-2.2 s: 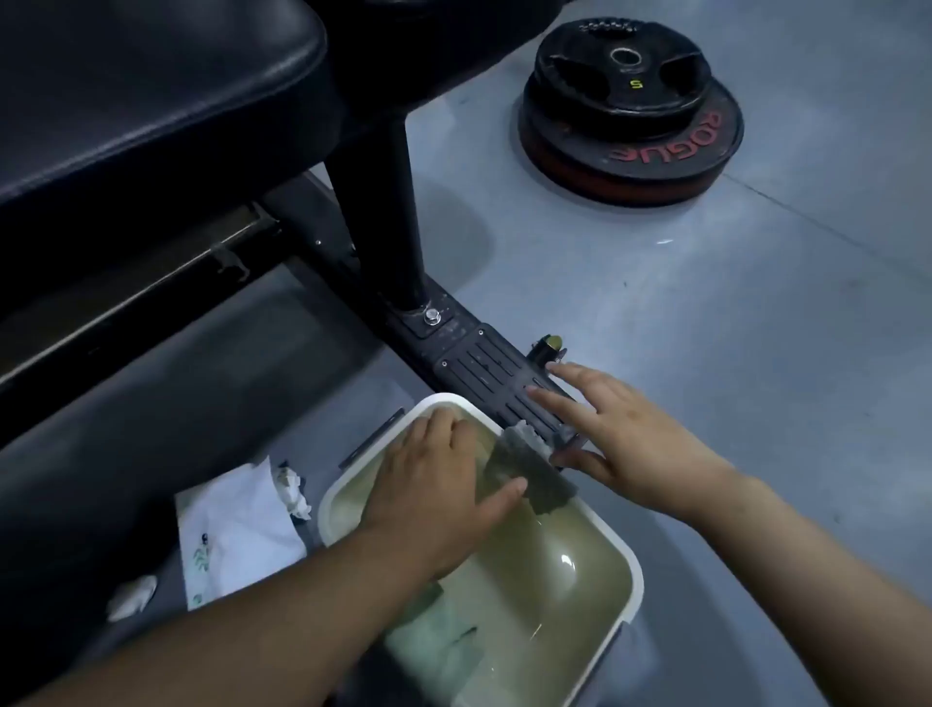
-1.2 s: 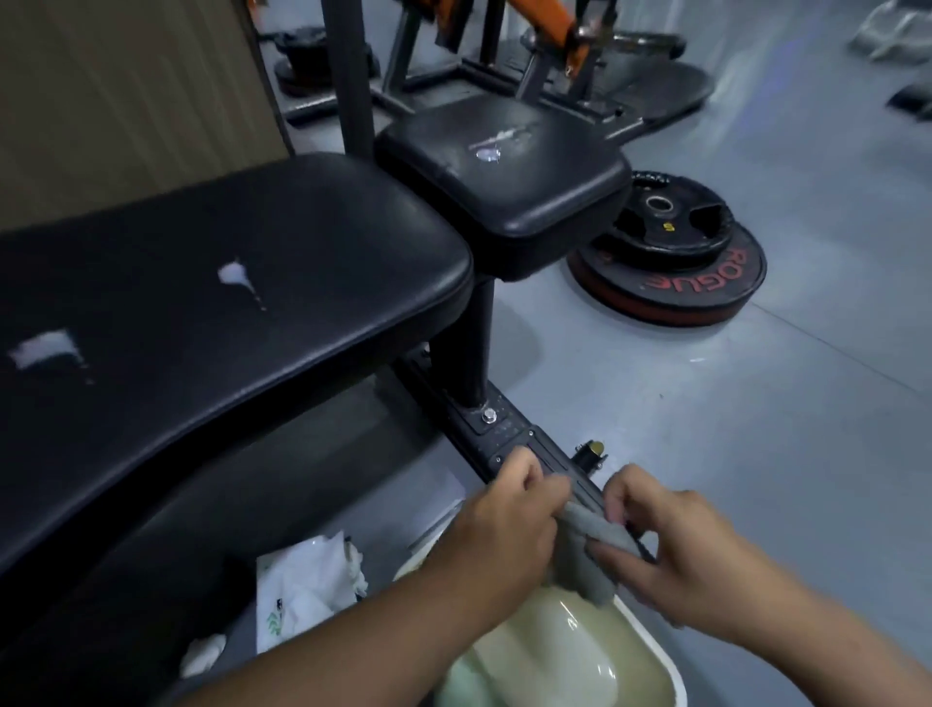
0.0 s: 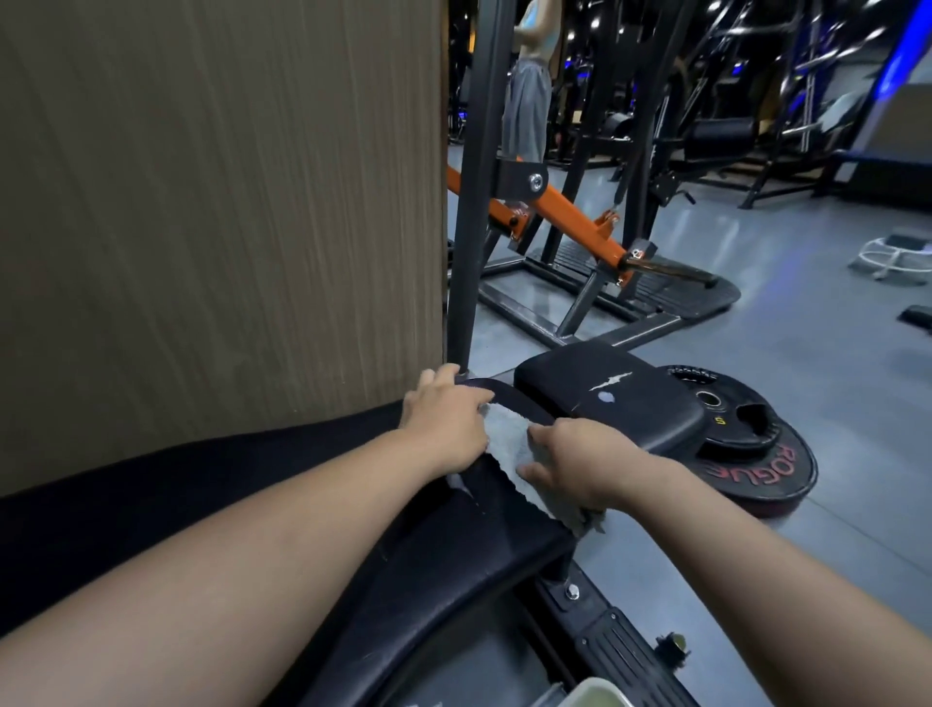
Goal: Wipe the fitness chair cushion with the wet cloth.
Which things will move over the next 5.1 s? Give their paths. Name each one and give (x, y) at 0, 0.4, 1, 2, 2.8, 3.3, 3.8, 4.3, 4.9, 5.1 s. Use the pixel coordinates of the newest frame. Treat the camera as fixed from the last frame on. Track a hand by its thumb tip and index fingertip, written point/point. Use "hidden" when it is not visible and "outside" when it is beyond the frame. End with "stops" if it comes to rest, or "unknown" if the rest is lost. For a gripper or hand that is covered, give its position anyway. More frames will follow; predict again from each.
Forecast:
light grey cleaning cloth: (524, 459) (521, 459) (519, 448) (520, 430) (596, 372) (622, 425) (559, 391) (575, 404) (516, 374) (538, 380)
left hand: (475, 410)/(497, 389) (507, 483)/(439, 411) (511, 510)/(439, 412) (501, 492)/(444, 420) (576, 465)/(508, 394) stops
right hand: (521, 463)/(545, 452) (521, 433)/(494, 409) (520, 457)/(503, 431) (514, 452)/(506, 412) (606, 383)/(595, 363) (623, 411)/(632, 445) (563, 395)/(553, 363) (581, 416)/(572, 381) (523, 368)/(521, 346) (551, 394)/(542, 359)

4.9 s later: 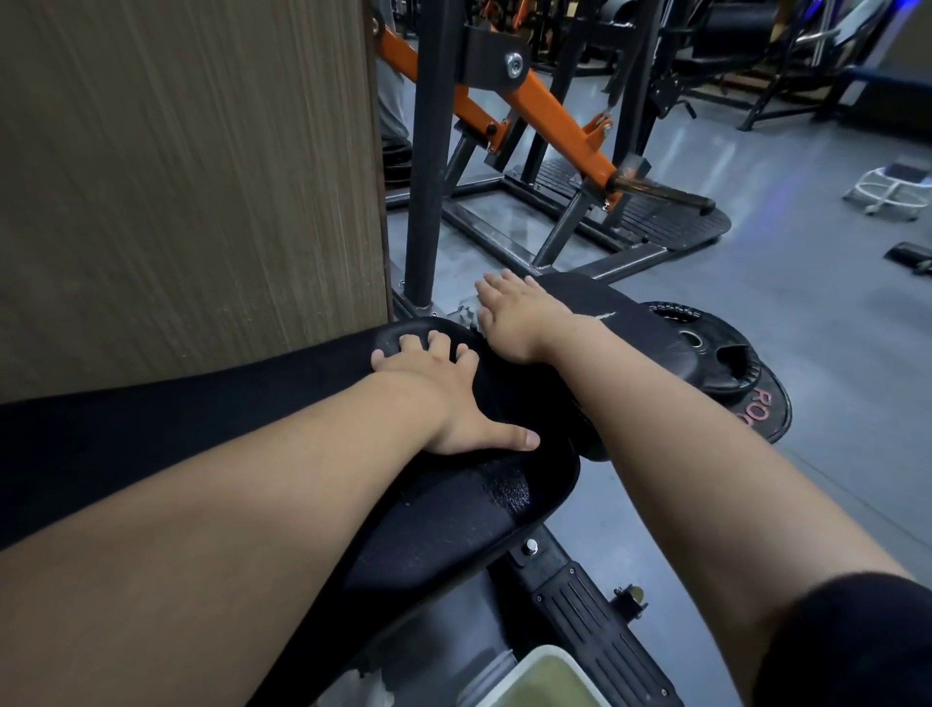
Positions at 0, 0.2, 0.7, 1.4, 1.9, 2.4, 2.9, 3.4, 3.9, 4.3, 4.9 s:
light grey cleaning cloth: (472, 312) (496, 322) (571, 304) (612, 365) (610, 356) (625, 365) (652, 342) (639, 354) (630, 339) (602, 308) (551, 294)
right hand: (481, 306)/(481, 276) (513, 340)/(505, 294) (580, 311)/(576, 278) (632, 382)/(613, 336) (627, 378)/(613, 338) (645, 368)/(628, 336) (602, 359)/(656, 343) (651, 354)/(631, 374) (607, 332)/(674, 332) (587, 319)/(610, 326) (542, 272)/(547, 291)

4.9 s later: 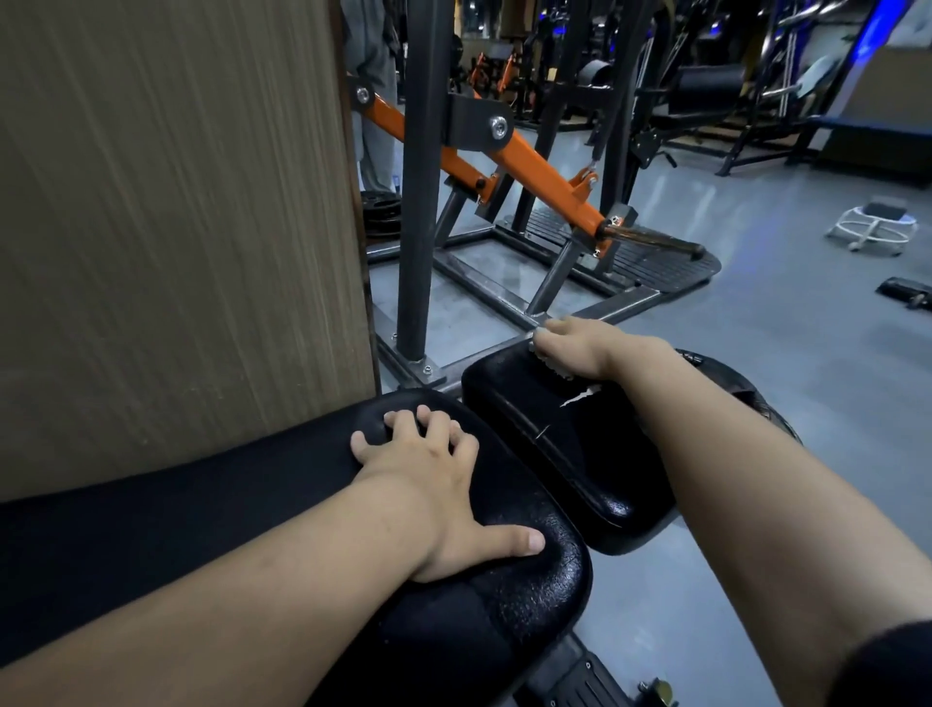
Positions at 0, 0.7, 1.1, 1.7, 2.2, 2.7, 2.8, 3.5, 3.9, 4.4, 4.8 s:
light grey cleaning cloth: (548, 357) (513, 387) (548, 428) (542, 425) (503, 393) (570, 446) (596, 462) (608, 462) (639, 436) (518, 438) (460, 512)
left hand: (538, 536)/(458, 428) (538, 536)/(457, 425) (540, 536)/(457, 427) (538, 535)/(456, 427) (538, 536)/(456, 427) (543, 536)/(457, 427) (543, 538)/(456, 426) (555, 543)/(459, 425) (540, 535)/(453, 423) (393, 613)/(332, 435) outside/(280, 504)
right hand: (536, 335)/(543, 353) (517, 445)/(487, 387) (529, 415)/(521, 358) (543, 450)/(525, 383) (492, 405)/(484, 351) (564, 497)/(549, 415) (591, 523)/(574, 435) (602, 518)/(584, 434) (638, 468)/(607, 403) (527, 443)/(517, 495) (474, 528)/(436, 470)

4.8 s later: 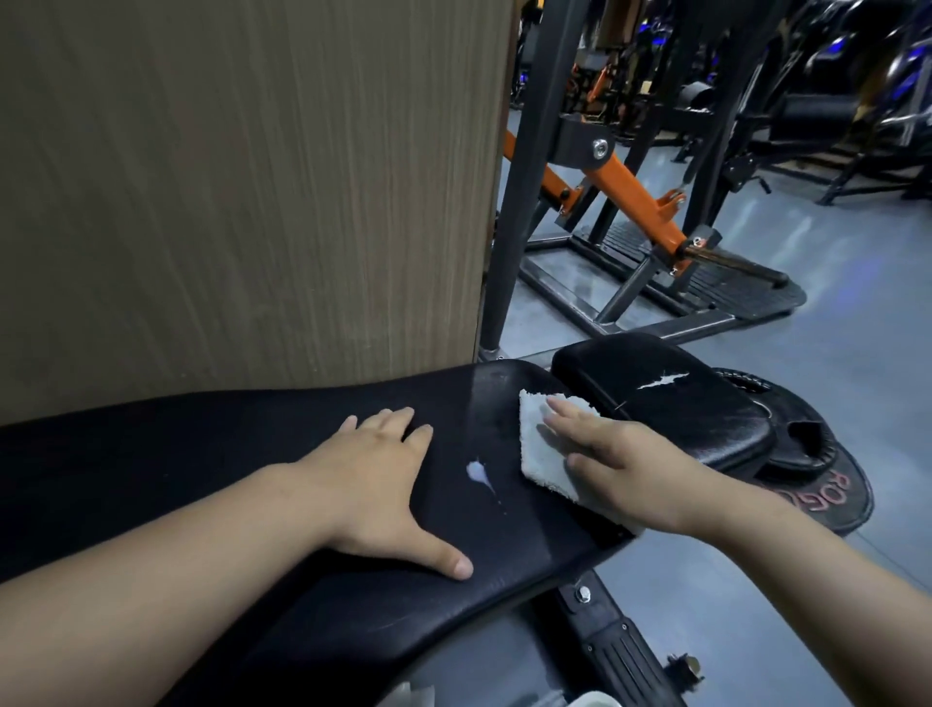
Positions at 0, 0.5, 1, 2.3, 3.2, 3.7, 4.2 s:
light grey cleaning cloth: (556, 445) (509, 397) (537, 461) (496, 512) (409, 424) (416, 526) (361, 403)
left hand: (473, 570)/(430, 417) (468, 575)/(432, 424) (468, 578)/(432, 441) (459, 574)/(412, 431) (341, 622)/(314, 452) stops
right hand: (567, 456)/(540, 414) (508, 410)/(498, 365) (563, 489)/(517, 430) (528, 548)/(473, 497) (397, 451)/(401, 393) (404, 566)/(410, 471) (350, 417)/(355, 373)

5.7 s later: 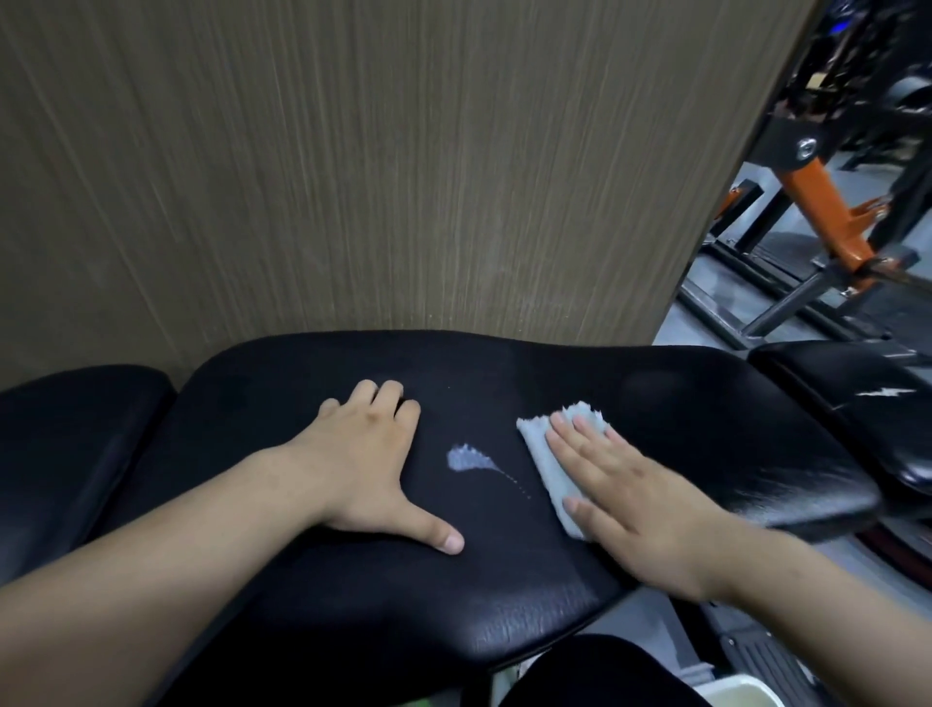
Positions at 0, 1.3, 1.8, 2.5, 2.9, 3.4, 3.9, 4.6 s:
light grey cleaning cloth: (561, 461) (525, 524) (481, 466) (446, 355) (387, 546) (419, 389) (376, 393) (326, 415)
left hand: (462, 549)/(414, 418) (460, 545)/(408, 418) (425, 518)/(386, 385) (325, 560)/(312, 401) (322, 557)/(304, 402) (270, 578)/(265, 408) (273, 576)/(268, 416) (176, 602)/(193, 416)
right hand: (572, 497)/(551, 425) (526, 558)/(547, 511) (476, 499)/(478, 426) (437, 372)/(443, 332) (389, 617)/(391, 497) (412, 408)/(416, 359) (368, 415)/(373, 363) (316, 435)/(328, 376)

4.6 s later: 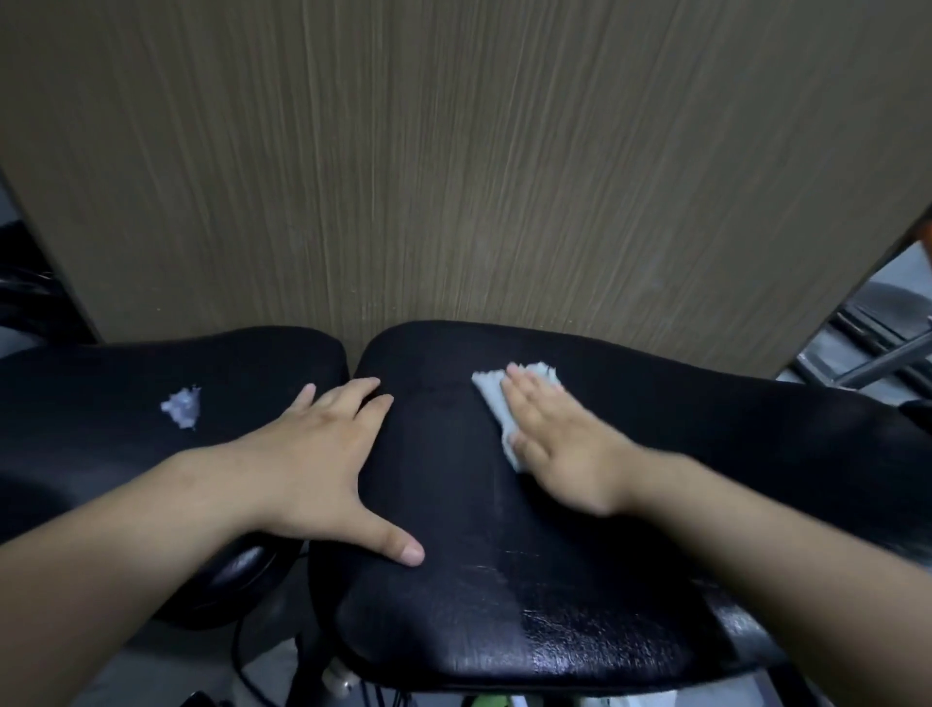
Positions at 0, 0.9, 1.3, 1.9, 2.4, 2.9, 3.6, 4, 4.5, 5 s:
light grey cleaning cloth: (510, 405) (464, 557) (471, 368) (406, 432) (355, 509) (357, 375) (409, 332) (465, 333) (535, 340) (652, 365)
left hand: (421, 559)/(393, 388) (393, 481)/(370, 395) (373, 581)/(360, 400) (362, 592)/(347, 400) (320, 616)/(330, 407) (396, 514)/(337, 446) (449, 443)/(411, 362) (463, 437)/(415, 367) (583, 409)/(537, 354) (708, 430)/(649, 383)
right hand: (506, 423)/(508, 369) (467, 663)/(462, 547) (467, 383)/(472, 338) (405, 468)/(399, 398) (346, 567)/(345, 461) (350, 398)/(346, 355) (404, 329)/(410, 330) (460, 331)/(464, 333) (535, 338)/(534, 332) (654, 369)/(649, 362)

